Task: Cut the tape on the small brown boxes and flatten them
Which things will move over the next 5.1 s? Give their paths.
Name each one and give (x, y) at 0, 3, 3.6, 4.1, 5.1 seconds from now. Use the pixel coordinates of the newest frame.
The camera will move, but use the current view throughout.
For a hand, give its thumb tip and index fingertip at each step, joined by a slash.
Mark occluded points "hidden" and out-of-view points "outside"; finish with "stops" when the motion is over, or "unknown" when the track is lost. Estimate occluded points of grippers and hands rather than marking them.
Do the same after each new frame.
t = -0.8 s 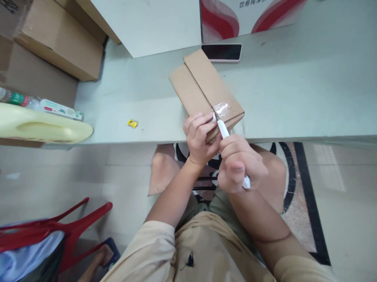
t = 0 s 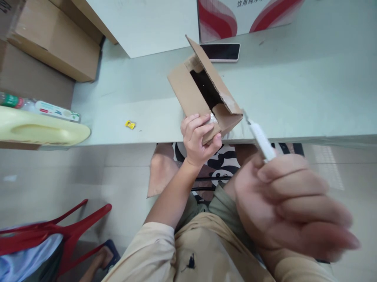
small brown cardboard box: (204, 94) (183, 107) (211, 94) hidden hidden
white utility knife: (262, 141) (241, 119) stops
left hand: (218, 134)/(213, 127) (138, 92)/(155, 98) (149, 88)/(161, 91) (148, 85)/(156, 90) (103, 102)/(105, 103)
right hand: (221, 174)/(220, 177) (229, 117)/(231, 112) (246, 118)/(249, 127) unknown

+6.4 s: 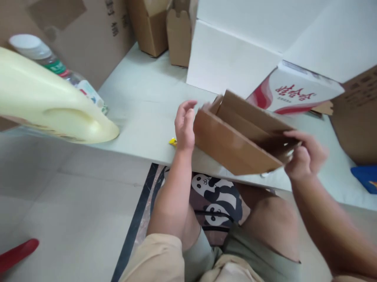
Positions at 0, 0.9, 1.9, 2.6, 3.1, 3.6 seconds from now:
small brown cardboard box: (242, 137) (238, 152) (239, 154) (248, 128) (259, 131) hidden
left hand: (192, 107)/(195, 107) (226, 110)/(241, 129) (241, 128)/(229, 122) (218, 118)/(215, 117) (236, 125)/(239, 133) (247, 140)/(241, 128)
right hand: (294, 144)/(278, 133) (304, 168)/(293, 154) (296, 169)/(285, 165) (283, 174)/(286, 151) (278, 172)/(286, 152) unknown

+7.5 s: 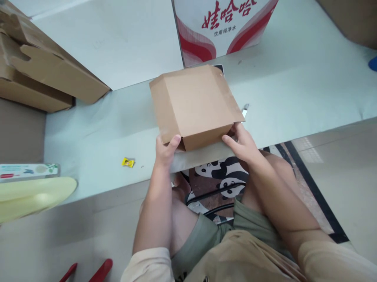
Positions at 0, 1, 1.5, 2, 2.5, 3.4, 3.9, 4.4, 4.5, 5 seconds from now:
small brown cardboard box: (196, 106) (198, 134) (205, 164) (205, 149) (187, 115) outside hidden hidden hidden hidden
small brown cardboard box: (66, 72) (66, 72) (66, 72) (66, 72) (66, 72) (66, 72) (66, 72) (66, 72) (58, 67) (75, 67)
right hand: (221, 136)/(221, 122) (262, 131)/(260, 143) (238, 136)/(239, 121) (255, 115)/(243, 124) (230, 127)/(233, 132) (353, 42)/(371, 50) (224, 109)/(220, 111) (102, 106)/(99, 101) (68, 99)/(62, 89) (56, 84)/(58, 80)

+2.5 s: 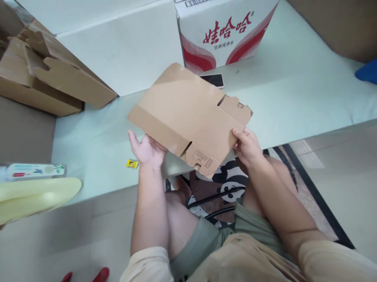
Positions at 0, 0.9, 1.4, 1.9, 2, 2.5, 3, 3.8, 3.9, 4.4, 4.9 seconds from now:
small brown cardboard box: (190, 119) outside hidden hidden hidden hidden hidden hidden hidden hidden hidden
small brown cardboard box: (77, 78) (77, 78) (77, 78) (77, 78) (74, 76) (88, 76) (170, 132) (205, 127) (206, 129) (198, 132) (199, 127)
left hand: (140, 126)/(157, 124) (148, 120)/(162, 128) (135, 126)/(146, 132) (104, 143)/(108, 145) (102, 145)/(104, 147) (105, 141)/(106, 148) (72, 154)/(95, 138) (143, 122)/(157, 127) (147, 121)/(156, 123) (157, 120)/(163, 119) (156, 116)/(163, 120)
right hand: (229, 129)/(232, 135) (335, 55)/(350, 62) (224, 114)/(220, 116) (112, 111)/(109, 106) (82, 105)/(77, 96) (73, 91)/(75, 88) (193, 150)/(194, 156) (222, 144)/(245, 111) (223, 144)/(238, 116) (234, 145)/(223, 137) (232, 147)/(227, 137)

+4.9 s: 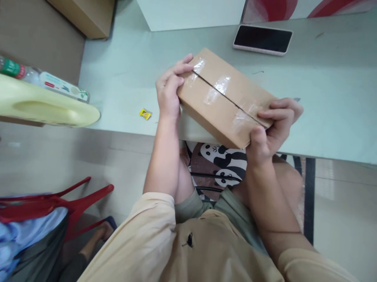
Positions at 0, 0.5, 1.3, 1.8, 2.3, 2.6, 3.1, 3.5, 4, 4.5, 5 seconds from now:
small brown cardboard box: (224, 98) (224, 99) (226, 114) (226, 118) (224, 114) (226, 111) (228, 109) (228, 107) (213, 105) (184, 66) (212, 61)
left hand: (181, 60)/(188, 69) (179, 70)/(187, 80) (179, 117)/(186, 106) (175, 123)/(185, 110) (173, 108)/(179, 96) (173, 104)/(185, 98) (177, 106)/(188, 97) (183, 101)/(186, 98) (168, 104)/(178, 94) (157, 94)/(172, 94) (178, 98)/(192, 95)
right hand: (258, 129)/(256, 117) (268, 129)/(260, 115) (267, 127)/(263, 115) (276, 131)/(264, 121) (272, 131)/(263, 119) (272, 129)/(263, 118) (277, 126)/(262, 110) (279, 124)/(260, 103) (284, 118)/(286, 82) (249, 114)/(235, 96) (269, 129)/(264, 95)

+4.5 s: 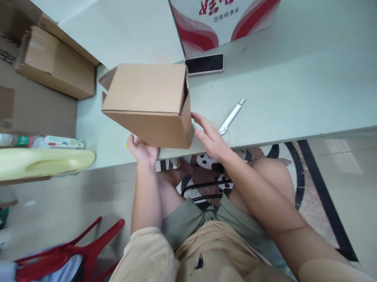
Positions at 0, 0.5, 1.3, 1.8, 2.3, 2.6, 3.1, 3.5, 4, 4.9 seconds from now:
white utility knife: (232, 117) (232, 117) (232, 117) (226, 121) (231, 145) (208, 150) (204, 154) (189, 159) (194, 164) (192, 167)
small brown cardboard box: (148, 103) (162, 95) (168, 110) (166, 111) (168, 111) (171, 110) (174, 108) (173, 110) (182, 110) (180, 113)
left hand: (130, 131)/(143, 127) (145, 130)/(161, 122) (173, 153)/(162, 130) (174, 151)/(161, 131) (177, 153)/(169, 131) (181, 154)/(174, 131) (185, 153)/(178, 130) (183, 155)/(176, 131) (184, 153)/(182, 131) (184, 151)/(184, 130)
right hand: (194, 129)/(187, 115) (205, 137)/(195, 115) (204, 129)/(202, 119) (217, 130)/(220, 128) (221, 152)/(223, 144) (207, 163)/(208, 154) (201, 163)/(200, 159) (186, 167)/(186, 164) (187, 177)/(195, 171) (182, 176)/(194, 176)

